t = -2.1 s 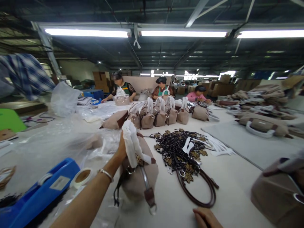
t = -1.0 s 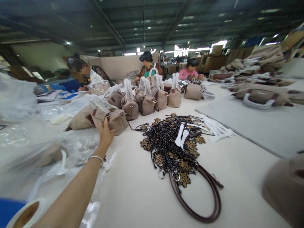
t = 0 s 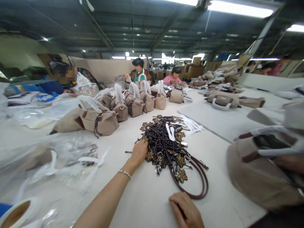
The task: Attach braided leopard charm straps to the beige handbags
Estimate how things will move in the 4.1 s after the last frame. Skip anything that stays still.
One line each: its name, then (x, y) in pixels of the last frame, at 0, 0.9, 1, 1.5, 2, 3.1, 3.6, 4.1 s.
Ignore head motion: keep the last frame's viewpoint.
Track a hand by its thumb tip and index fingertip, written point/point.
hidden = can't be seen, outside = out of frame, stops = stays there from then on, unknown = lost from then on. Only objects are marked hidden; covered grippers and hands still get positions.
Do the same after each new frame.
leopard flower charm: hidden (185, 215) (184, 212) (187, 226) (186, 223) (166, 182) (159, 180) (159, 180)
left hand: (145, 147)/(148, 147) outside outside outside outside outside outside (149, 214)/(157, 200)
right hand: (174, 206)/(170, 205) outside/(188, 218) outside outside outside/(184, 227) (167, 191)/(168, 183) (177, 195)/(173, 190) (177, 192)/(171, 186)

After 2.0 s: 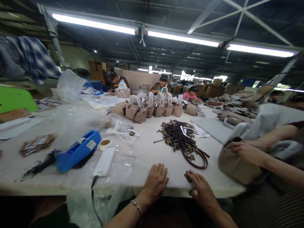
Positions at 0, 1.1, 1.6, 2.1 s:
leopard flower charm: (188, 177) (179, 152) (174, 152) (174, 152)
left hand: (168, 179)/(168, 169) (165, 177)/(168, 168) (165, 176)/(169, 169) (167, 164)/(172, 159)
right hand: (194, 190)/(187, 174) (180, 150)/(181, 150) (185, 158)/(183, 156) (185, 159)/(181, 155)

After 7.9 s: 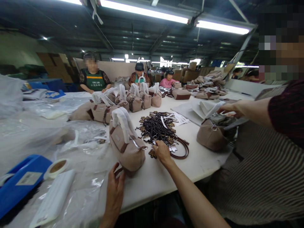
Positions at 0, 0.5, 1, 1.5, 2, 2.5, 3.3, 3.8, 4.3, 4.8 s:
beige handbag with white-wrapped handles: (127, 146) (125, 148) (124, 151) (121, 154) (121, 154) (121, 154) (121, 154) (121, 154) (121, 154) (125, 149)
braided strap with leopard charm: hidden (158, 140) (164, 129) (170, 124) (152, 186) (137, 221) (138, 207) (131, 204) (127, 208) (129, 195)
left hand: (123, 170)/(118, 163) (122, 171)/(119, 163) (122, 172)/(119, 163) (119, 178)/(114, 167) (155, 199)/(159, 187) (142, 214)/(149, 214) (128, 195)/(140, 196) (131, 197)/(135, 193) (126, 187)/(128, 194) (122, 148)/(122, 137)
right hand: (154, 146)/(154, 145) (158, 144)/(157, 145) (163, 121)/(163, 124) (179, 97)/(180, 101) (188, 124)/(189, 133) (155, 189)/(153, 186) (141, 184)/(141, 191) (136, 187)/(138, 194) (129, 191)/(131, 192) (127, 165)/(130, 173)

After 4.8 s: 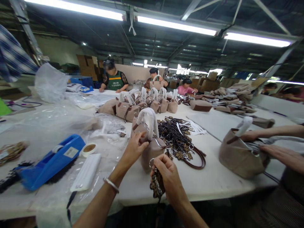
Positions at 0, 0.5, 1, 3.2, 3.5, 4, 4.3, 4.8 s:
braided strap with leopard charm: (157, 182) (167, 153) (170, 146) (157, 157) (158, 159) (156, 162) (154, 163) (150, 160)
left hand: (147, 143)/(147, 134) (162, 135)/(159, 137) (164, 137)/(162, 138) (161, 144)/(164, 144) (161, 142)/(160, 143) stops
right hand: (155, 157)/(156, 165) (166, 139)/(166, 143) (168, 135)/(167, 138) (162, 142)/(165, 142) stops

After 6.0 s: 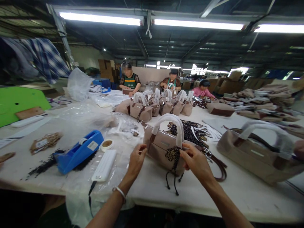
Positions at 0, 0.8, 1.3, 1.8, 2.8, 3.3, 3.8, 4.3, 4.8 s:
beige handbag with white-wrapped handles: (164, 148) (160, 146) (162, 146) (160, 143) stops
braided strap with leopard charm: (173, 162) (173, 162) (173, 162) (173, 162) (173, 162) (173, 160) (179, 161) (168, 159) (165, 157)
left hand: (146, 149)/(147, 148) (132, 147)/(133, 144) (131, 148)/(129, 151) (139, 161)/(139, 162) (146, 170)/(149, 171) (171, 185)/(169, 191) (176, 164)/(174, 171) (170, 151)/(169, 151) (166, 150)/(166, 149)
right hand: (182, 150)/(182, 145) (180, 152)/(178, 148) (186, 157)/(185, 150) (140, 172)/(139, 172) (159, 193)/(157, 202) (204, 207)/(199, 195) (180, 182)/(178, 185) (179, 152)/(178, 155) (175, 150)/(173, 152)

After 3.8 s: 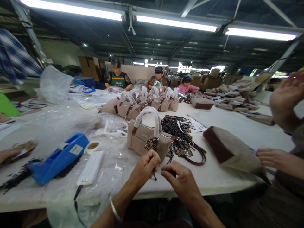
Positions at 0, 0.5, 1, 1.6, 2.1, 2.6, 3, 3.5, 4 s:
left hand: (159, 155)/(158, 162) (156, 144)/(155, 145) (152, 145)/(153, 143) (153, 142)/(153, 145) (151, 143)/(152, 146) (153, 144)/(153, 143) (151, 143)/(154, 144) (151, 140)/(153, 144) (151, 141)/(153, 142)
right hand: (163, 170)/(162, 174) (162, 144)/(162, 147) (159, 143)/(158, 145) (158, 142)/(157, 144) (156, 145)/(155, 147) (159, 143)/(159, 146) (157, 143)/(156, 147) (155, 143)/(154, 146) (157, 141)/(155, 141)

